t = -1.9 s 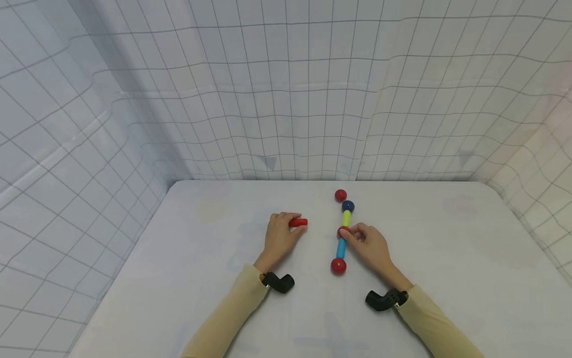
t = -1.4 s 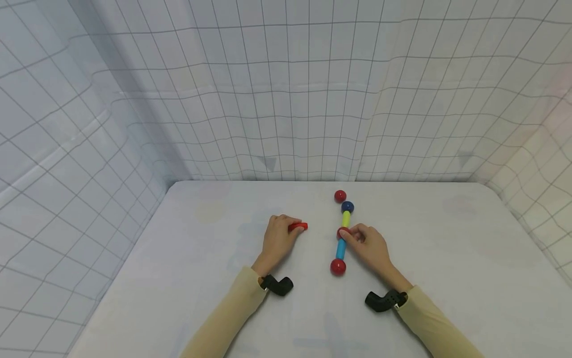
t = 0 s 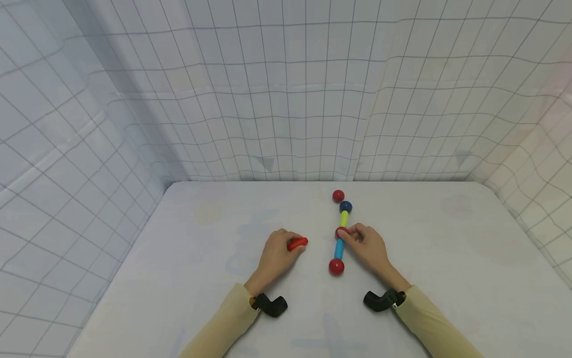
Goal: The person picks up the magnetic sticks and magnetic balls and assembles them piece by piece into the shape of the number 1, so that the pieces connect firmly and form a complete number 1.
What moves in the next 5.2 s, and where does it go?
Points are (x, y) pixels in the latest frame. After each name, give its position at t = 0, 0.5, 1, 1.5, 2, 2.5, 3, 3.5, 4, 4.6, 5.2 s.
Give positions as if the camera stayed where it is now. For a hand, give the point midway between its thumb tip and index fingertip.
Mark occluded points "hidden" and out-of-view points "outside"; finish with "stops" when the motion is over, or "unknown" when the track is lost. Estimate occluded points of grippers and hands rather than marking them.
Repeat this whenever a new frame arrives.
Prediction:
red magnetic stick: (298, 244) (302, 246) (307, 250) (311, 257) (316, 264) (319, 268) (321, 271) (321, 274) (323, 276) (325, 278) (328, 280)
left hand: (294, 243) (299, 245) (301, 250) (306, 257) (310, 266) (313, 270) (314, 274) (315, 277) (317, 279) stops

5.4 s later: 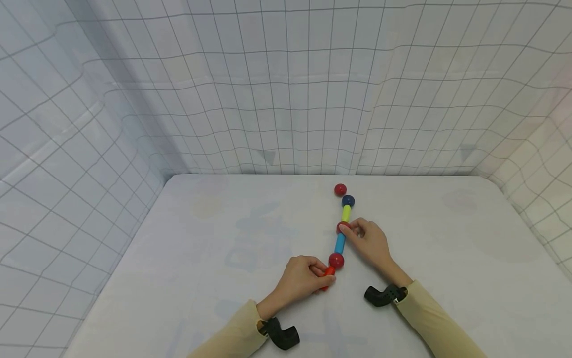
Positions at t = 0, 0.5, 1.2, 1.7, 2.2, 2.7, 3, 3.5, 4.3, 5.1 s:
left hand: (323, 276) (325, 276) (324, 276) (325, 276) (326, 277) (327, 276) (328, 276) (328, 275) (328, 271) (314, 247)

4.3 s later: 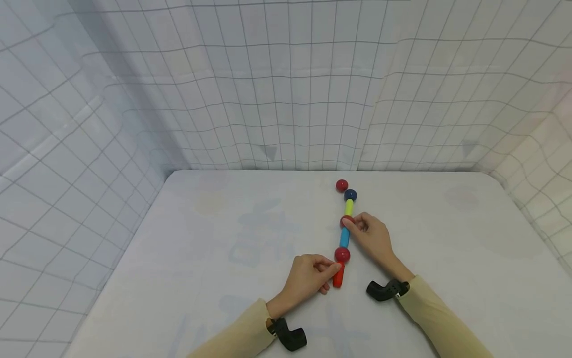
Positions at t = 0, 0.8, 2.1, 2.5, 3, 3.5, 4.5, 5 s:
red magnetic stick: (339, 274) (337, 275) (337, 275) (337, 275) (337, 275) (337, 266) (336, 258) (335, 258)
red magnetic ball: (341, 186) (341, 186) (342, 187) (333, 187) (316, 202) (313, 226) (313, 252) (314, 251)
multicolored magnetic ball-and-stick chain: (346, 222) (346, 222) (346, 222) (346, 222) (345, 222) (343, 217) (341, 210) (341, 209)
left hand: (330, 267) (316, 242) (336, 187) (328, 189) (313, 199) (307, 223) (307, 249) (307, 249)
right hand: (339, 223) (338, 223) (338, 223) (337, 222) (336, 222) (335, 216) (333, 208) (336, 211)

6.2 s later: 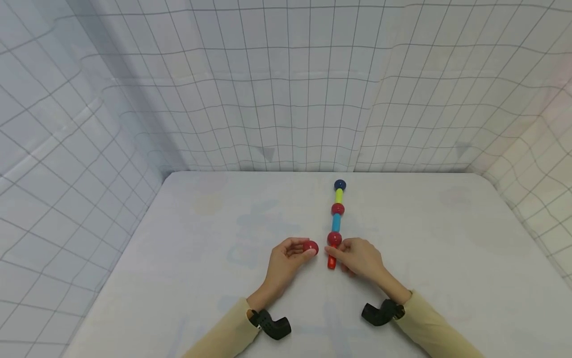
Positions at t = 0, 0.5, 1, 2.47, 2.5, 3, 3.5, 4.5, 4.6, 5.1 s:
red magnetic ball: (311, 248) (314, 253) (317, 259) (325, 265) (325, 265) (327, 265) (329, 265) stops
left hand: (303, 246) (306, 252) (309, 257) (319, 265) (319, 265) (321, 264) (323, 264) stops

